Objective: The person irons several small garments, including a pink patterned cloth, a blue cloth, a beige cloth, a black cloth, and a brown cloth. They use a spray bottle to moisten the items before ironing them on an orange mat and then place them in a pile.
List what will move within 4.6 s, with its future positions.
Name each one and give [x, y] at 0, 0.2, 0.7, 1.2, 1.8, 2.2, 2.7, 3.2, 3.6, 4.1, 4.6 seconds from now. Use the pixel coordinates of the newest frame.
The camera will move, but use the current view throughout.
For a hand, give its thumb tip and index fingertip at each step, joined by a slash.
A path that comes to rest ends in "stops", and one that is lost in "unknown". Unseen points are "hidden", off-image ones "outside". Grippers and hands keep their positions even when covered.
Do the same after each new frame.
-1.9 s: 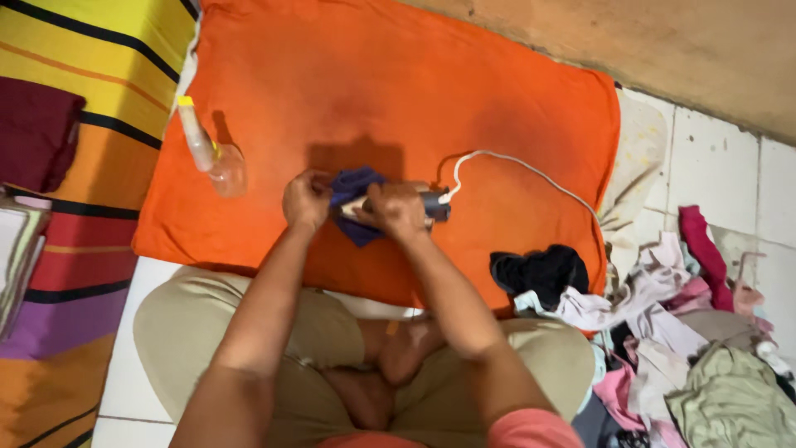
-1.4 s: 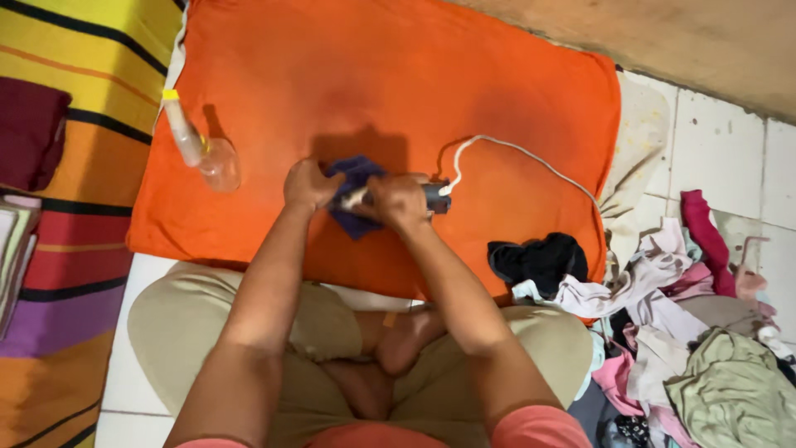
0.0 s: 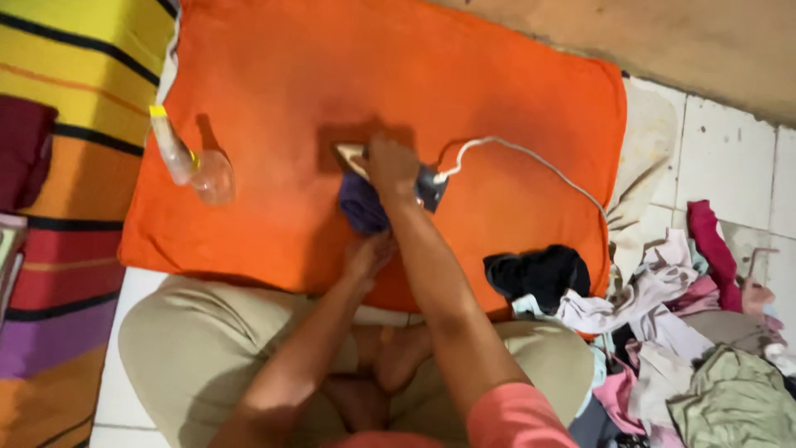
blue cloth: [362, 203] [368, 202] [358, 206] [338, 253] outside outside hidden hidden hidden hidden hidden
electric clothes iron: [393, 174] [417, 194] [547, 226] [523, 176] [545, 181] stops
pale green underwear: [736, 401] [736, 401] [736, 401] [736, 401] [736, 401] [736, 401] [736, 401] [736, 401] [750, 436] [609, 304] [459, 280]
left hand: [382, 236]/[391, 236] [391, 219]/[384, 219] [358, 213]/[336, 200] [339, 224]/[320, 193] outside [6, 110]/outside [465, 270]/[452, 221] [585, 363]/[622, 330] [587, 369]/[610, 343] [534, 272]/[557, 269] [429, 207]/[471, 219]
right hand: [352, 169]/[377, 155] [380, 177]/[405, 165] [533, 208]/[554, 194] [533, 167]/[536, 175] [254, 235]/[252, 218] [286, 221]/[284, 209] [482, 238]/[487, 229] [605, 327]/[624, 320] [666, 378]/[678, 390] [545, 315]/[562, 293] [495, 257]/[493, 248]

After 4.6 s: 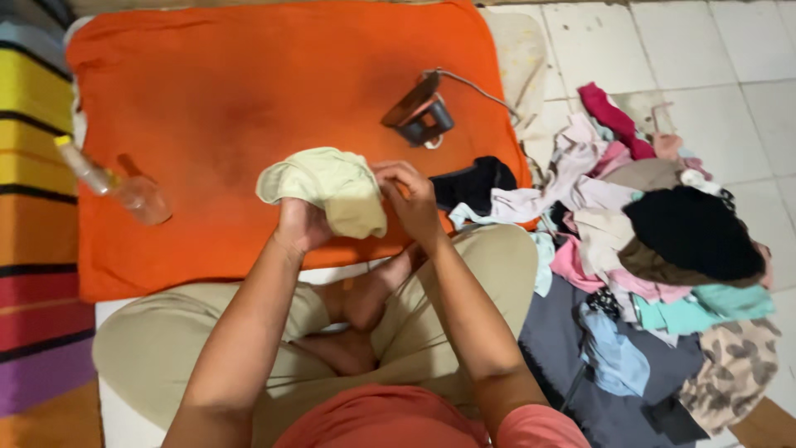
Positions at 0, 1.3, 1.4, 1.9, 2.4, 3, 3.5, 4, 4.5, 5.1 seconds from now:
pale green underwear: [326, 187] [212, 241] [235, 235] [223, 128] [254, 177] [235, 174] [247, 179] [230, 185] [240, 187] [240, 190]
clear spray bottle with yellow nozzle: [122, 188] [122, 188] [122, 188] [122, 188] [122, 188] [122, 188] [171, 158] [338, 222] [352, 199] [123, 165]
left hand: [306, 158]/[349, 158] [166, 161]/[162, 152] [182, 161]/[175, 154] [216, 178]/[205, 170] [257, 241]/[244, 243] [233, 223]/[236, 217] [252, 236]/[257, 219] [237, 230]/[235, 218] [238, 230]/[237, 219] [249, 224]/[248, 213]
right hand: [380, 180]/[376, 174] [364, 178]/[378, 173] [363, 160]/[378, 155] [371, 147]/[362, 141] [354, 216]/[352, 208] [267, 208]/[270, 189] [158, 153]/[154, 130] [310, 206]/[305, 192] [328, 176]/[330, 171] [129, 169]/[127, 130]

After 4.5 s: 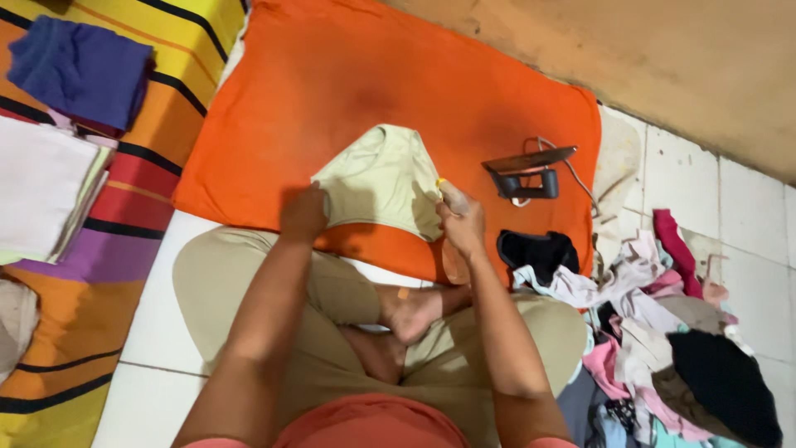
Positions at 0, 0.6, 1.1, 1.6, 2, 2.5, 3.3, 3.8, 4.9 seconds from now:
electric clothes iron: [526, 173] [526, 173] [526, 173] [478, 174] [376, 205] [387, 205] [408, 171] [411, 173] [417, 181]
pale green underwear: [379, 182] [399, 193] [385, 192] [379, 194] [389, 188] [384, 185] [376, 205] [377, 204] [385, 200]
clear spray bottle with yellow nozzle: [454, 231] [283, 116] [301, 123] stops
left hand: [318, 209]/[320, 198] [328, 207]/[329, 197] [320, 220]/[322, 201] [318, 230]/[305, 235] [320, 238]/[308, 233] [321, 236]/[310, 230] [343, 241]/[349, 203] [344, 240]/[350, 201] [338, 229]/[348, 221]
right hand: [436, 202]/[437, 198] [275, 120]/[291, 88] [460, 182]/[497, 188] [460, 187]/[478, 172] [348, 219]/[358, 199] [364, 216]/[377, 197] [397, 155]/[411, 159] [398, 156]/[417, 157] [386, 190]/[404, 172]

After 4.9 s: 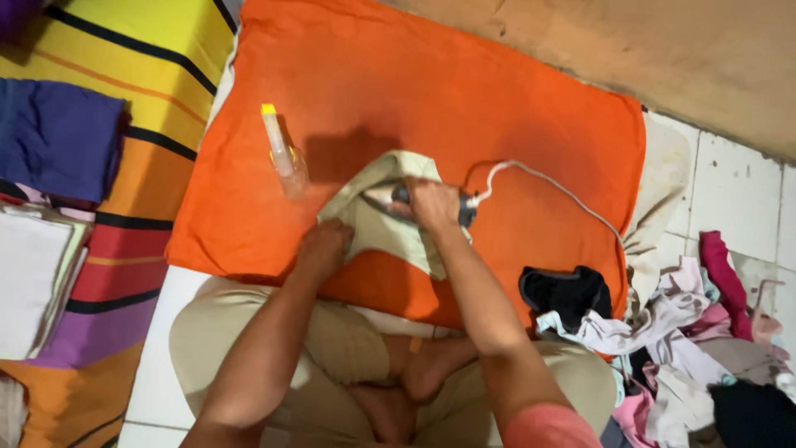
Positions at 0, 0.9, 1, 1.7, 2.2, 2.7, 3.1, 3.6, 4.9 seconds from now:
electric clothes iron: [420, 203] [530, 229] [530, 229] [530, 229] [526, 221] [383, 237] [377, 221] [391, 231] [538, 225]
pale green underwear: [388, 217] [390, 200] [394, 202] [397, 219] [391, 210] [390, 205] [396, 206] [387, 203] [394, 211]
left hand: [336, 248]/[347, 239] [330, 241]/[344, 234] [326, 248]/[344, 243] [364, 210]/[372, 188] [319, 215]/[313, 222] [318, 222]/[311, 228] [321, 224]/[312, 226] [315, 225]/[311, 227] [331, 222]/[325, 214]
right hand: [387, 208]/[409, 188] [435, 259]/[430, 248] [436, 264]/[429, 257] [440, 208]/[443, 194] [506, 208]/[530, 198] [360, 229]/[379, 213] [352, 213]/[372, 198] [365, 227]/[383, 213] [337, 204]/[337, 179]

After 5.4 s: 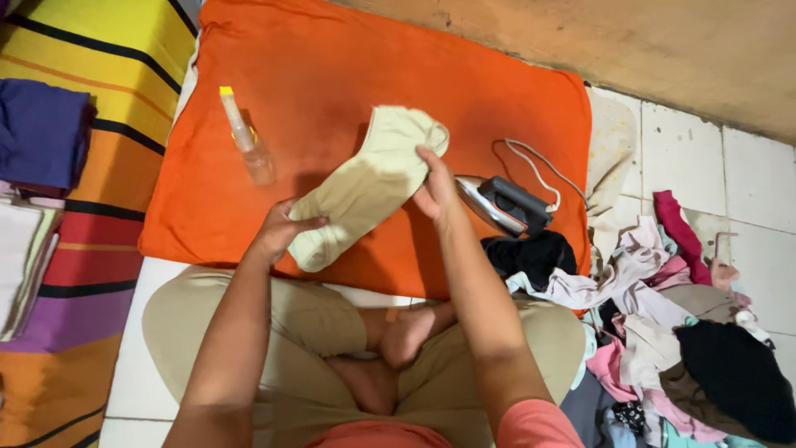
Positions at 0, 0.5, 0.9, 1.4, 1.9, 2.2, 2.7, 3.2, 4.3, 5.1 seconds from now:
electric clothes iron: [506, 205] [496, 206] [372, 219] [355, 226] [382, 197] [465, 209] [486, 211] [485, 209] [429, 218] [492, 203]
pale green underwear: [369, 187] [360, 211] [362, 188] [359, 193] [350, 213] [371, 195] [379, 192] [377, 192] [377, 192] [367, 205]
left hand: [322, 222]/[318, 203] [307, 227]/[294, 215] [308, 235]/[301, 235] [312, 245]/[302, 240] [309, 243]/[298, 238] [333, 216]/[332, 221] [370, 220]/[363, 195] [339, 218]/[335, 231] [343, 222]/[338, 227] [355, 203]/[349, 193]
right hand: [419, 149]/[403, 145] [477, 199]/[501, 187] [353, 211]/[369, 197] [333, 222]/[352, 209] [356, 195]/[377, 182] [437, 208]/[459, 193] [447, 201]/[478, 188] [458, 204]/[487, 197] [402, 209]/[423, 197] [384, 193]/[377, 186]

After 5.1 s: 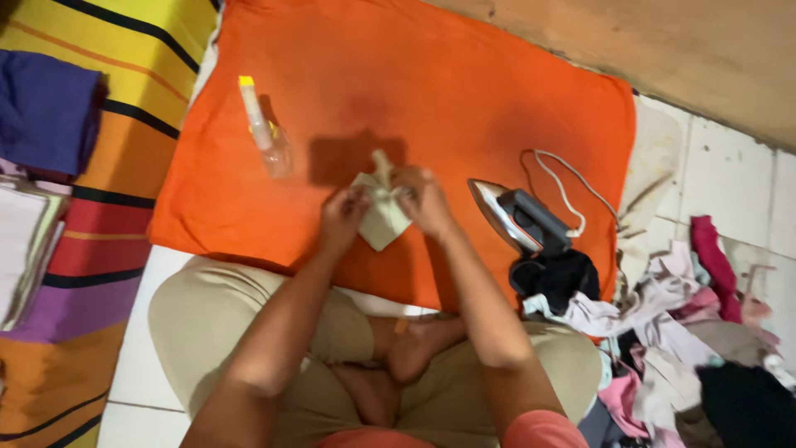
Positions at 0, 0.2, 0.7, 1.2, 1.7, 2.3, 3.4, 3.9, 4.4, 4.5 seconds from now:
electric clothes iron: [521, 219] [521, 219] [492, 225] [421, 245] [418, 253] [485, 230] [411, 196] [538, 221] [546, 202] [553, 203]
pale green underwear: [382, 205] [379, 207] [381, 212] [378, 214] [376, 219] [422, 174] [371, 204] [402, 199] [445, 214] [435, 220]
left hand: [370, 201]/[364, 190] [361, 196]/[353, 180] [355, 198]/[346, 193] [346, 200]/[343, 192] [346, 206]/[348, 196] [396, 187]/[401, 178] [380, 216]/[380, 224] [406, 215]/[393, 198] [434, 221]/[438, 204] [420, 227]/[427, 206]
right hand: [401, 195]/[395, 186] [383, 249]/[374, 218] [461, 216]/[490, 205] [387, 238]/[404, 217] [390, 258]/[409, 236] [458, 211]/[482, 206] [387, 180]/[410, 168] [529, 217]/[550, 205] [545, 212]/[554, 214] [534, 211]/[541, 213]

